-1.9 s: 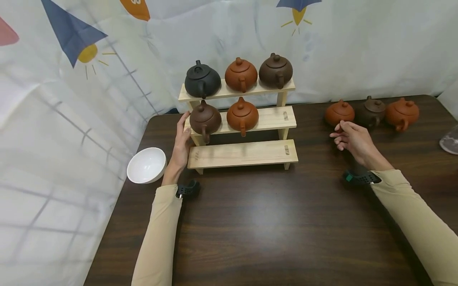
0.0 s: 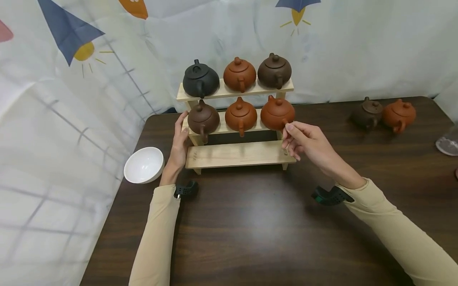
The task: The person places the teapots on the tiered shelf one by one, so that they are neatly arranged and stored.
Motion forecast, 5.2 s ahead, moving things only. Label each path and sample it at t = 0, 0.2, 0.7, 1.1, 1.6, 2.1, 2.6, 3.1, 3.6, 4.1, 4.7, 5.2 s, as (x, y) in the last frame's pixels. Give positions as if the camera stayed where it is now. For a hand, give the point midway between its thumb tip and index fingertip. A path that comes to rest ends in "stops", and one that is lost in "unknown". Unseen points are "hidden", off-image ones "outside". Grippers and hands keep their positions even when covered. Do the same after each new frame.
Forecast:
small dark brown clay teapot: (368, 114) (368, 114) (368, 114) (368, 114) (368, 114) (368, 114) (369, 112) (366, 113) (354, 88) (270, 134) (222, 161) (218, 157)
right hand: (278, 132) (274, 133) (279, 130) (322, 121) (375, 120) (366, 122) (358, 121) (359, 122) (358, 113) (289, 159) (226, 181) (216, 175)

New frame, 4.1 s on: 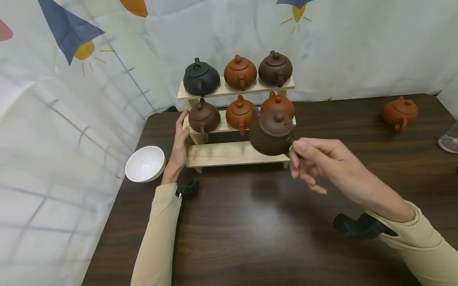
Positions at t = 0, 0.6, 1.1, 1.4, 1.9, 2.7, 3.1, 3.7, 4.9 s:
small dark brown clay teapot: (272, 132) (223, 160) (220, 156) (216, 153) stops
right hand: (291, 157) (227, 179) (217, 173) (207, 173) (197, 175) (229, 187) (312, 164) (403, 119) (387, 122)

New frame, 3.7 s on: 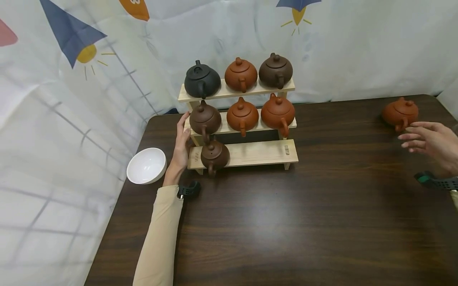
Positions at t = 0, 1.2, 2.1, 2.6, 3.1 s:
orange-red clay teapot: (400, 113) (392, 113) (308, 118) (266, 158) hidden
right hand: (403, 120) (387, 124) (327, 153) (280, 183) unknown

